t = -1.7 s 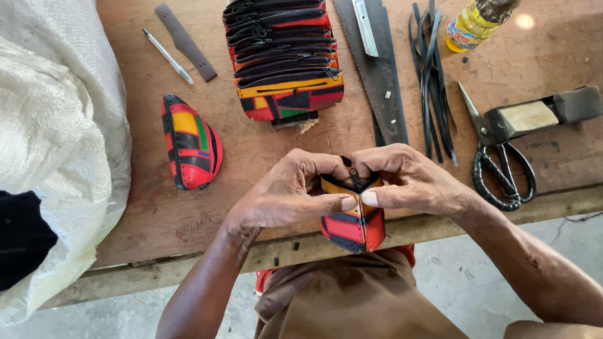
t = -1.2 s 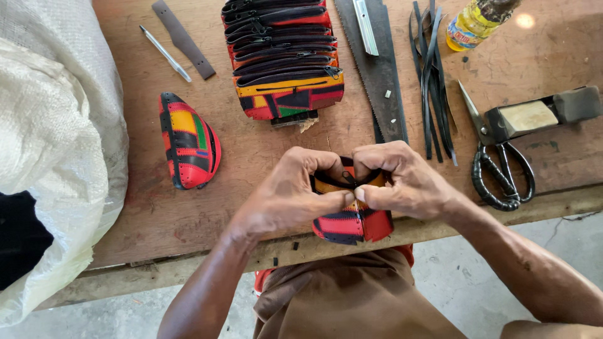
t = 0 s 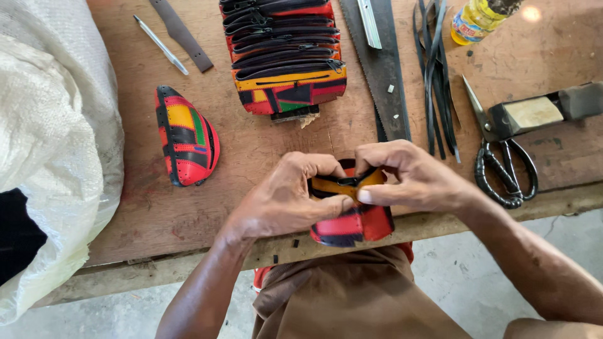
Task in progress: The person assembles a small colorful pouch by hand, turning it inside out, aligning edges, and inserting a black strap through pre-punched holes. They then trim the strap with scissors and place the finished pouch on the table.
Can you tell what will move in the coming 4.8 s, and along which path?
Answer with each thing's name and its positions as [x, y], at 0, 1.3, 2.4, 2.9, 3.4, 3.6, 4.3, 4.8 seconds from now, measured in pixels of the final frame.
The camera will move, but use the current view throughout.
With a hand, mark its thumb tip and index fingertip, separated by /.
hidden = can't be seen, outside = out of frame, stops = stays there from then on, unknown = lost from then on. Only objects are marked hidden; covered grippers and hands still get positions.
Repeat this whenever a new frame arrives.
colorful patchwork leather pouch: [351, 205] [338, 174] [352, 177] [346, 186] [341, 181] [336, 163] [335, 176] [334, 180]
left hand: [354, 202]/[354, 192] [319, 189]/[321, 174] [342, 204]/[331, 162] [344, 200]/[335, 179] [341, 190]/[338, 173] [328, 181]/[326, 159] [329, 188]/[336, 187] [331, 192]/[336, 190]
right hand: [361, 198]/[372, 189] [373, 217]/[364, 168] [364, 201]/[359, 172] [369, 202]/[358, 191] [354, 197]/[355, 182] [346, 186]/[345, 160] [354, 195]/[353, 187] [346, 198]/[350, 190]

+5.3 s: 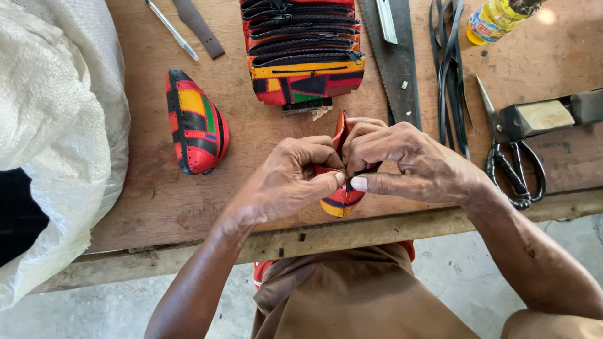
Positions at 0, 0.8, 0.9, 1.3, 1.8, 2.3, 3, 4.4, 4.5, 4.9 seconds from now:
colorful patchwork leather pouch: [343, 172] [344, 169] [348, 173] [349, 171] [360, 194] [372, 274] [366, 301] [364, 278] [361, 286] [358, 292]
left hand: [339, 180]/[341, 180] [338, 178]/[341, 172] [341, 180]/[345, 175] [343, 176]/[349, 165] [343, 189]/[349, 190] [350, 240]/[352, 253] [362, 324]/[360, 306] [350, 273]/[348, 257] [350, 284]/[353, 271] [346, 294]/[348, 280]
right hand: [354, 189]/[351, 171] [357, 193]/[362, 174] [359, 195]/[363, 174] [361, 181]/[376, 167] [374, 209]/[370, 190] [371, 253]/[368, 246] [378, 306]/[368, 263] [370, 279]/[363, 253] [367, 284]/[359, 262] [373, 308]/[370, 279]

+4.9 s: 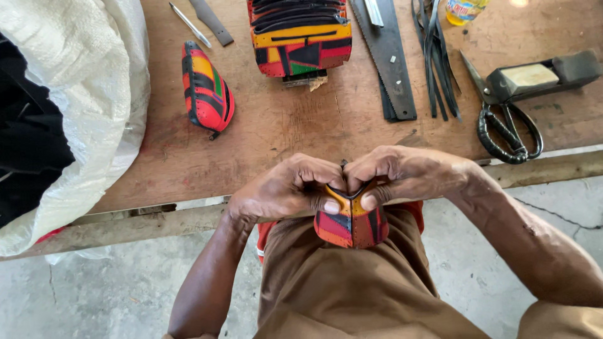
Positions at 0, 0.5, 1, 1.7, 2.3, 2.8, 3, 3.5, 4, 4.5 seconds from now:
colorful patchwork leather pouch: [351, 211] [348, 202] [351, 202] [359, 197] [365, 159] [341, 159] [341, 158] [343, 159] [343, 158] [362, 157]
left hand: [340, 213]/[341, 202] [334, 192]/[336, 186] [340, 194]/[341, 189] [346, 195]/[354, 178] [341, 191]/[339, 180] [339, 189]/[342, 183] [347, 189]/[350, 184] [346, 185]/[350, 185] [342, 184]/[343, 179] [348, 216]/[345, 215]
right hand: [363, 215]/[362, 205] [362, 195]/[348, 189] [363, 204]/[350, 194] [361, 199]/[348, 190] [363, 193]/[377, 133] [364, 181]/[365, 146] [366, 180]/[365, 142] [363, 175]/[371, 150] [373, 159]/[368, 150] [378, 169]/[378, 144]

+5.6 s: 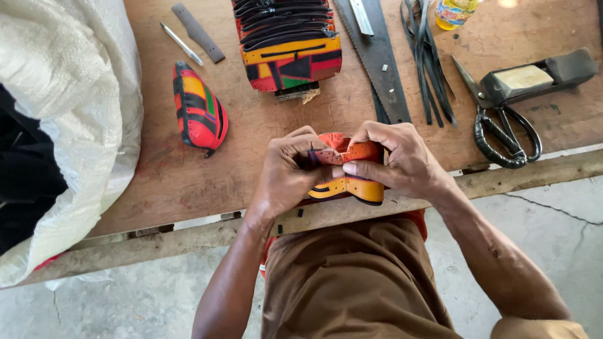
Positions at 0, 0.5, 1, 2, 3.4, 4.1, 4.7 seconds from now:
colorful patchwork leather pouch: [346, 169] [345, 172] [347, 179] [352, 191] [352, 185] [352, 184] [355, 189]
left hand: [344, 174]/[337, 161] [341, 165]/[336, 155] [333, 169]/[340, 169] [342, 199]/[350, 197] [341, 185]/[353, 173] [336, 183]/[334, 179] [346, 184]/[335, 189]
right hand: [346, 170]/[356, 153] [349, 160]/[354, 149] [353, 175]/[357, 165] [363, 198]/[366, 191] [358, 194]/[357, 172] [360, 188]/[360, 170] [355, 188]/[348, 175]

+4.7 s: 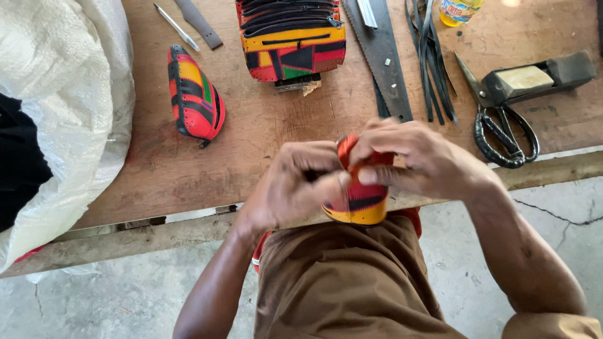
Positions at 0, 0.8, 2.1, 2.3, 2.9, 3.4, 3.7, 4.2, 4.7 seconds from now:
colorful patchwork leather pouch: [358, 183] [339, 190] [340, 199] stops
left hand: [349, 177]/[337, 182] [319, 157]/[328, 136] [334, 165]/[333, 143] [337, 166]/[335, 143] [337, 167]/[338, 142] [329, 164]/[334, 141] stops
right hand: [358, 182]/[351, 168] [360, 150]/[352, 155] [344, 172]/[342, 151] [344, 172]/[345, 152] [343, 160]/[344, 149] [345, 169]/[344, 143] [346, 166]/[342, 146] [345, 168]/[345, 151] [349, 177]/[346, 154]

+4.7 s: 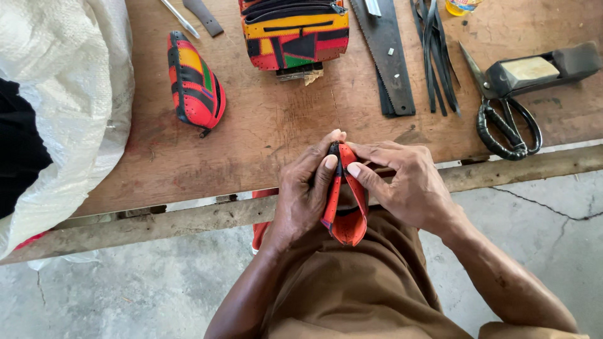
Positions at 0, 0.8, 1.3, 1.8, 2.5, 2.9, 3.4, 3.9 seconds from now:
colorful patchwork leather pouch: [345, 193] [343, 192] [343, 191] [343, 188] [341, 192] [340, 196] [343, 201] [332, 165]
left hand: [333, 156]/[335, 131] [335, 163]/[334, 130] [335, 160]/[331, 128] [333, 158]/[330, 125] [332, 168]/[328, 125] [338, 167]/[337, 131] [341, 172]/[338, 142] [302, 163]/[283, 160]
right hand: [353, 170]/[350, 146] [352, 167]/[347, 145] [348, 169]/[343, 143] [350, 171]/[345, 141] [347, 173]/[345, 146] [347, 171]/[344, 142] [345, 158]/[347, 152] [405, 140]/[394, 107]

